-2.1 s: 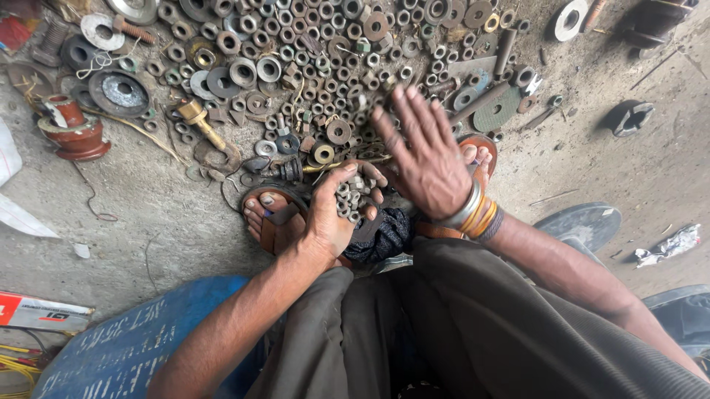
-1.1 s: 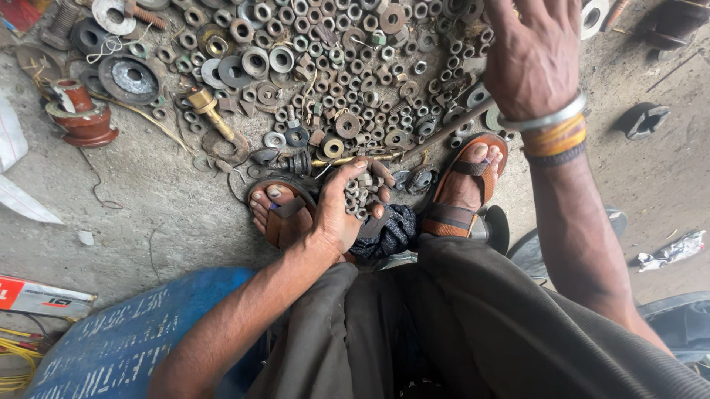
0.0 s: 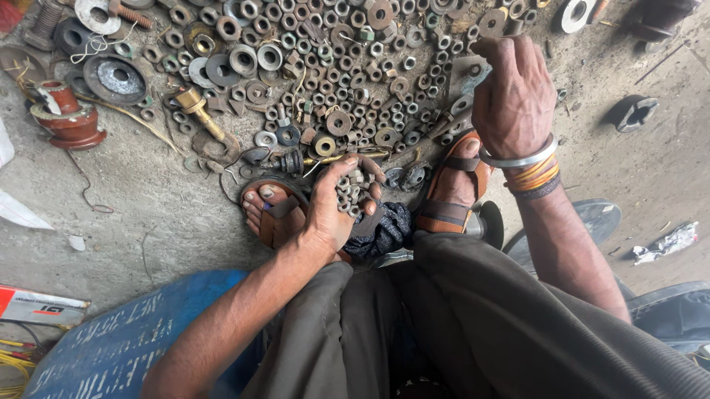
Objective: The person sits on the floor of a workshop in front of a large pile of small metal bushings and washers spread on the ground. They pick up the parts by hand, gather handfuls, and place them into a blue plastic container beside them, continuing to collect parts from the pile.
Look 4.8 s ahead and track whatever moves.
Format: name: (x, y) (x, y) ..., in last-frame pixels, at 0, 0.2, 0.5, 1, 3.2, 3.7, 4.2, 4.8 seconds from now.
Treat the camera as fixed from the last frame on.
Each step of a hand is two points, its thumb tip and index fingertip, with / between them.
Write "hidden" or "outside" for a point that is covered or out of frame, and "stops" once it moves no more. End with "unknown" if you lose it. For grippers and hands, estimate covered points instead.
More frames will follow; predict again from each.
handful of small metal nuts: (354, 192) (355, 192) (355, 191) (356, 192) (350, 187) (352, 189) (349, 188) (332, 169)
left hand: (349, 161)/(368, 170) (353, 161)/(372, 173) (352, 160)/(371, 170) (352, 160)/(370, 170) (348, 153)/(369, 170) (348, 156)/(367, 172) (346, 155)/(365, 170) (327, 150)/(355, 153)
right hand: (496, 83)/(482, 57) (478, 76)/(473, 73) (517, 44)/(485, 11) (497, 16)/outside unknown

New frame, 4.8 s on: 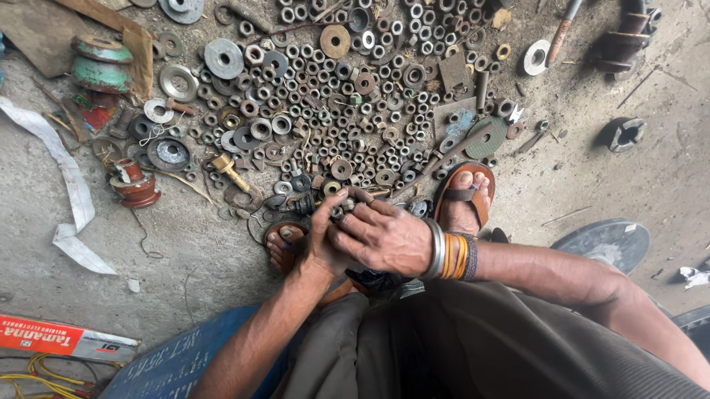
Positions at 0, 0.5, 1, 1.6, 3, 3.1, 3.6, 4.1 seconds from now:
handful of small metal nuts: (343, 208) (346, 215) (375, 226) (398, 252) stops
left hand: (337, 192)/(362, 193) (336, 188)/(352, 192) (372, 197)/(392, 208) (406, 219)/(421, 235) (401, 216)/(422, 233) stops
right hand: (356, 251)/(341, 234) (366, 201)/(349, 175) (287, 78)/outside (333, 224)/(311, 190) (237, 175)/(189, 108) (256, 199)/(213, 136) (289, 159)/(262, 139) (279, 244)/(236, 226)

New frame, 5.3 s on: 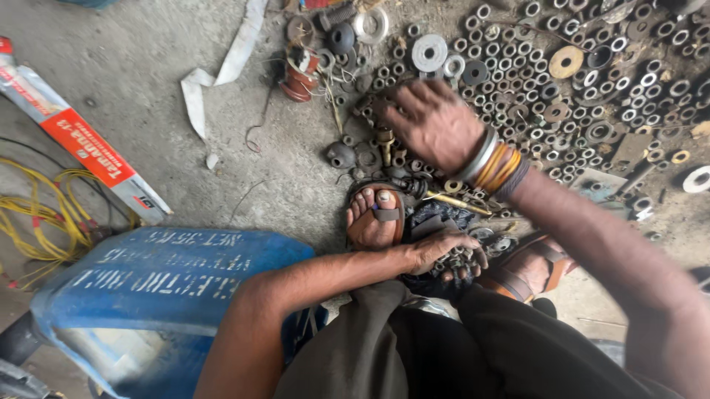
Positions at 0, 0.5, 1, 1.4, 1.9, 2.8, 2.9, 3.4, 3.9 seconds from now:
handful of small metal nuts: (456, 260) (455, 262) (455, 263) (456, 260) (458, 261) (460, 168) (461, 169) (465, 177) (507, 204)
rusty hex nut: hidden hidden hidden hidden (496, 176) (560, 181) (554, 182) hidden hidden
left hand: (485, 240)/(491, 266) (484, 241)/(491, 268) (483, 243)/(490, 269) (486, 237)/(493, 265) (486, 237)/(489, 264) (453, 138)/(501, 130) (454, 142)/(502, 135) (458, 147)/(502, 147) (512, 198)/(530, 205)
right hand: (408, 127)/(389, 106) (357, 78)/(340, 59) (357, 71)/(344, 54) (393, 118)/(398, 113) (544, 165)/(486, 157) (559, 194)/(561, 159) (547, 196)/(555, 162) (549, 174)/(550, 136) (534, 164)/(498, 150)

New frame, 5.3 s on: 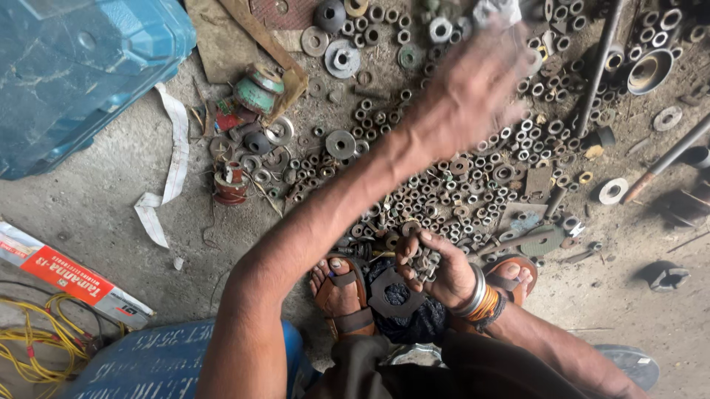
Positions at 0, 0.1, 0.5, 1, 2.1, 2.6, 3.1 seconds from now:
handful of small metal nuts: (423, 262) (416, 266) (423, 261) (427, 256) (433, 245) (431, 253) (456, 266)
teal plastic tool case: (80, 72) (80, 72) (80, 72) (80, 72) outside outside outside
left hand: (526, 105)/(517, 50) (540, 176)/(552, 126) unknown
right hand: (426, 234)/(414, 252) (417, 238)/(407, 257) (422, 231)/(412, 250) (426, 225)/(416, 244) (436, 217)/(428, 235) (436, 223)/(428, 241) (463, 233)/(451, 249)

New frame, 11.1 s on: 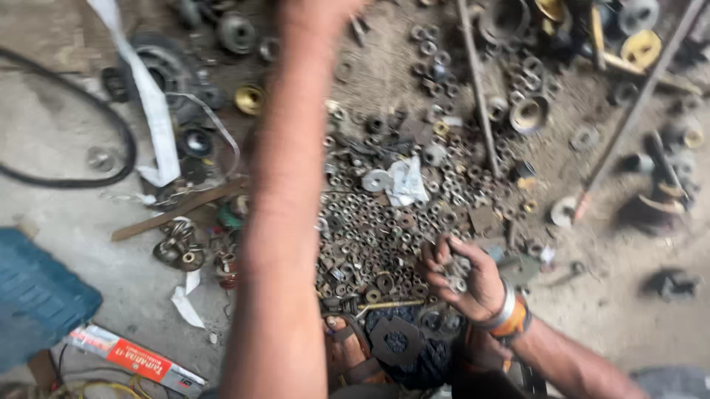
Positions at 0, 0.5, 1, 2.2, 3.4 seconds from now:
handful of small metal nuts: (456, 272) (513, 217) (447, 281) hidden (343, 289)
right hand: (456, 238)/(449, 259) (528, 185)/(510, 211) (448, 251)/(442, 273) (348, 322)/(343, 305) (449, 293)/(452, 282)

